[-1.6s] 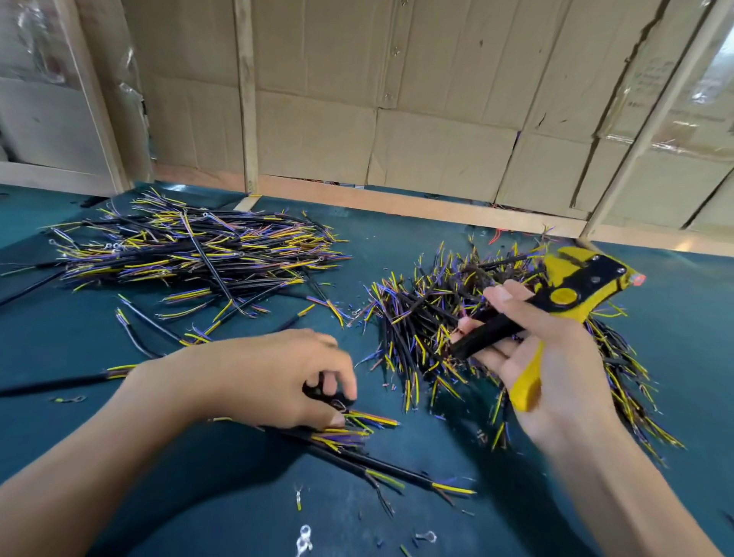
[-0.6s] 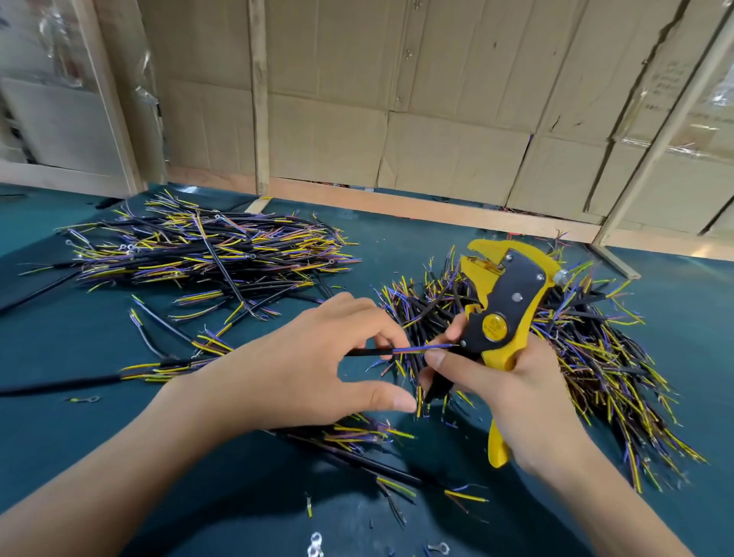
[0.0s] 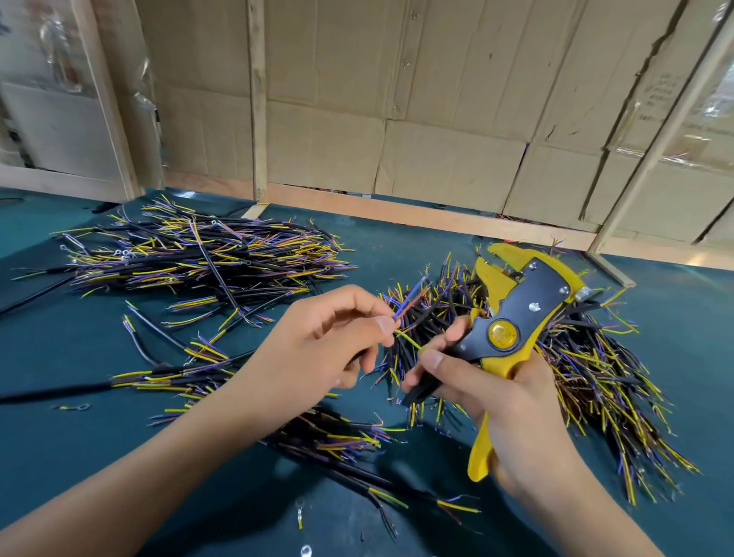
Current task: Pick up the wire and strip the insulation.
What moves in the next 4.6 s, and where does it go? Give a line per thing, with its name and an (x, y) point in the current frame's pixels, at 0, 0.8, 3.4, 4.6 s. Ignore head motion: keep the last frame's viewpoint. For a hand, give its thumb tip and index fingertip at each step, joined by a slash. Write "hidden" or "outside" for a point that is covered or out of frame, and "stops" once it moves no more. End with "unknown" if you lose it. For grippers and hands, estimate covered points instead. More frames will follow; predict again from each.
yellow and black wire stripper: (502, 334) (482, 352) (486, 346) (540, 330)
short black three-core wire: (358, 348) (329, 361) (312, 304) hidden
left hand: (390, 323)/(392, 337) (383, 308)/(359, 328) (344, 286)/(346, 279) (349, 308)/(360, 291)
right hand: (427, 357)/(446, 350) (412, 368)/(424, 363) (402, 270)/(368, 294) (473, 330)/(468, 318)

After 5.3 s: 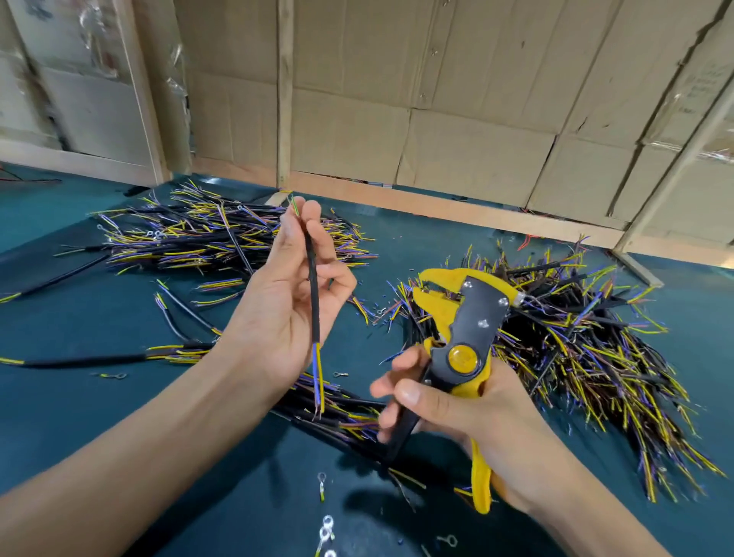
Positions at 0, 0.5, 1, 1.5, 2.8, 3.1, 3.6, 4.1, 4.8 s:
yellow and black wire stripper: (462, 359) (459, 370) (509, 337) (566, 321) (516, 331) (523, 331) (494, 349) (479, 361) (475, 367)
short black three-core wire: (314, 304) (383, 319) (388, 253) (385, 291) (368, 268) (387, 271) (349, 246) (342, 259) (340, 272)
left hand: (298, 212)/(309, 196) (364, 237)/(378, 212) (413, 289)/(414, 300) (427, 343)/(434, 338) (425, 322)/(435, 325) (424, 324)/(436, 332) (402, 270)/(422, 265) (397, 278)/(416, 273) (400, 291)/(419, 293)
right hand: (395, 396)/(392, 369) (379, 412)/(390, 378) (432, 354)/(433, 334) (485, 325)/(493, 304) (443, 352)/(449, 327) (446, 352)/(449, 325) (438, 357)/(421, 361) (422, 369)/(398, 373) (415, 380)/(410, 396)

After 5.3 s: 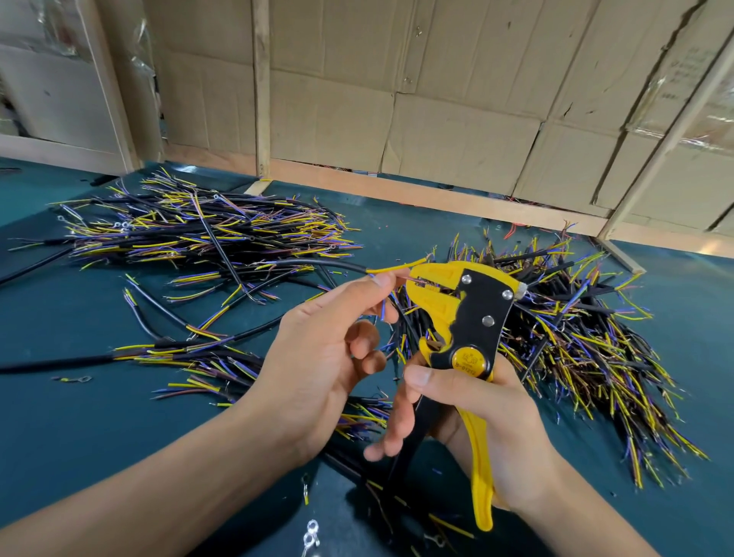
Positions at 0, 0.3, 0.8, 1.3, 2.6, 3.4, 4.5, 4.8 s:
yellow and black wire stripper: (468, 362) (475, 360) (472, 353) (460, 368) (502, 325) (617, 309) (538, 324) (532, 325)
short black three-core wire: (321, 263) (323, 263) (297, 266) (311, 291) (341, 311) hidden hidden hidden
short black three-core wire: hidden hidden hidden hidden hidden (329, 380) (367, 259) (366, 268)
left hand: (389, 283)/(400, 295) (390, 283)/(408, 290) (376, 265)/(385, 270) (398, 282)/(393, 287) (439, 352)/(422, 372) (361, 393)/(353, 389) (427, 309)/(407, 257) (407, 322)/(404, 269)
right hand: (403, 380)/(405, 402) (414, 383)/(424, 408) (412, 364)/(406, 384) (399, 381)/(389, 393) (431, 335)/(431, 336) (537, 295)/(562, 265) (450, 333)/(463, 328) (449, 335)/(470, 330)

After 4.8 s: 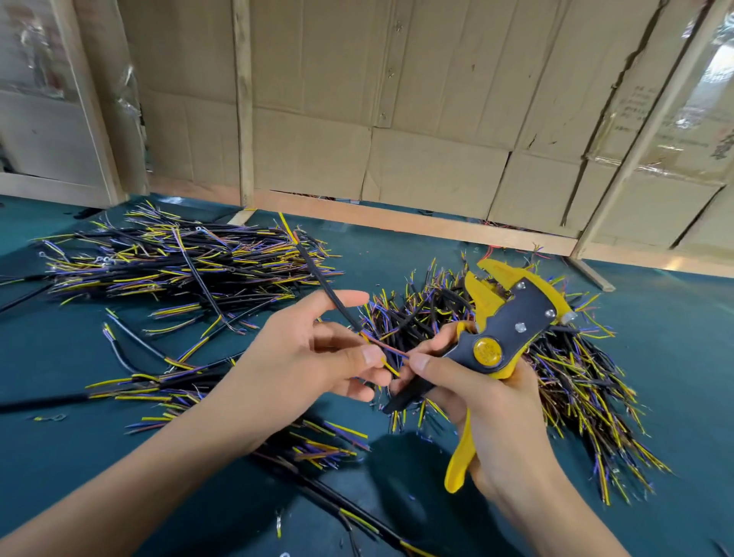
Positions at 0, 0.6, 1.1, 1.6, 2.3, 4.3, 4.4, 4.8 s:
yellow and black wire stripper: (487, 351) (472, 352) (463, 356) (465, 348) (448, 380) hidden (536, 345) (485, 371)
short black three-core wire: (336, 301) (368, 315) (354, 299) (337, 295) (332, 271) hidden hidden hidden
short black three-core wire: hidden hidden hidden hidden hidden (228, 382) (247, 375) (277, 336)
left hand: (376, 351)/(373, 300) (376, 350)/(378, 363) (382, 332)/(388, 363) (369, 322)/(375, 354) (368, 306)/(373, 344) (252, 404)/(267, 375) (276, 388)/(282, 373) (320, 347)/(323, 339)
right hand: (414, 362)/(431, 358) (400, 368)/(416, 356) (389, 383)/(407, 368) (409, 356)/(405, 360) (393, 413)/(410, 430) unknown

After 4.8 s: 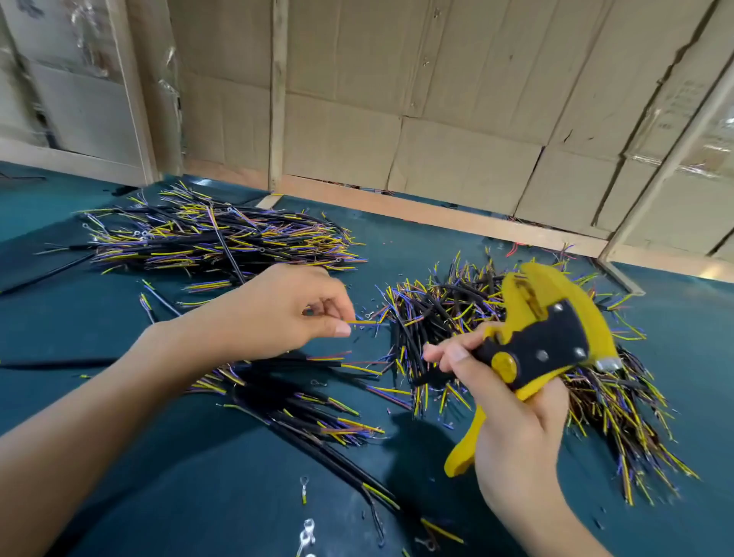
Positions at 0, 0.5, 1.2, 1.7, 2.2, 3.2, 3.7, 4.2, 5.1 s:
yellow and black wire stripper: (518, 359) (505, 347) (504, 349) (472, 356) (455, 358) (454, 364) (473, 365) (480, 346) (600, 331)
short black three-core wire: (307, 315) (380, 390) (371, 363) (348, 322) (333, 302) (331, 293) (342, 306) (362, 325) hidden
left hand: (348, 329)/(351, 321) (431, 354)/(423, 366) (405, 309)/(412, 321) (388, 289)/(385, 293) (368, 287)/(373, 284) (350, 269)/(362, 268) (370, 283)/(374, 284) (369, 300)/(408, 323) (356, 332)/(351, 335)
right hand: (457, 355)/(461, 359) (427, 340)/(445, 331) (429, 348)/(453, 336) (450, 355)/(419, 358) (431, 334)/(383, 360) (419, 362)/(388, 386) (416, 369)/(420, 409) (405, 364)/(407, 351) (542, 310)/(522, 316)

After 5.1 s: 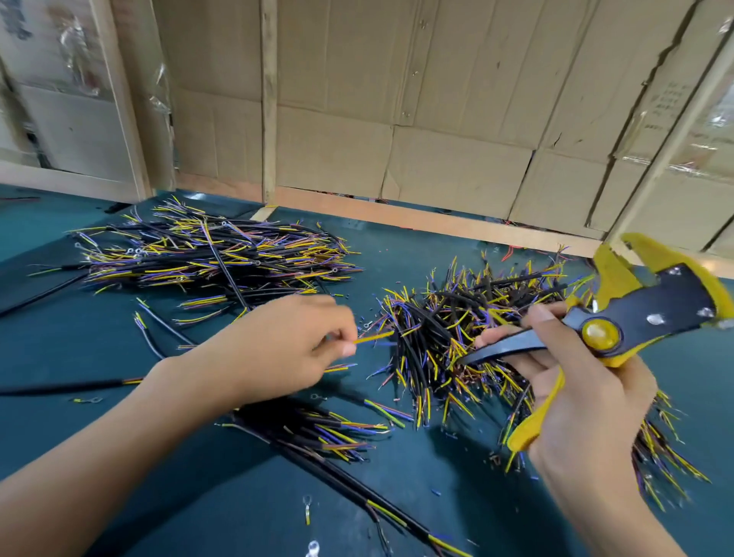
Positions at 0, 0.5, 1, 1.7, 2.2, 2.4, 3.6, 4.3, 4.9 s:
yellow and black wire stripper: (600, 334) (518, 347) (535, 339) (512, 350) (469, 368) (469, 371) (463, 370) (451, 377) (442, 388)
short black three-core wire: (315, 348) (365, 356) (379, 383) (361, 360) (330, 334) (331, 336) (327, 327) (316, 328) (317, 326)
left hand: (354, 343)/(350, 346) (388, 305)/(412, 298) (414, 352)/(419, 350) (387, 315)/(383, 332) (364, 278)/(357, 296) (370, 284)/(364, 295) (367, 320)/(361, 310) (349, 332)/(347, 324) (357, 332)/(352, 323)
right hand: (541, 314)/(521, 321) (451, 333)/(451, 338) (452, 349)/(468, 323) (441, 349)/(449, 334) (409, 381)/(400, 394) (412, 386)/(400, 395) (420, 401)/(401, 409) (408, 411)/(394, 417) (398, 420)/(400, 437)

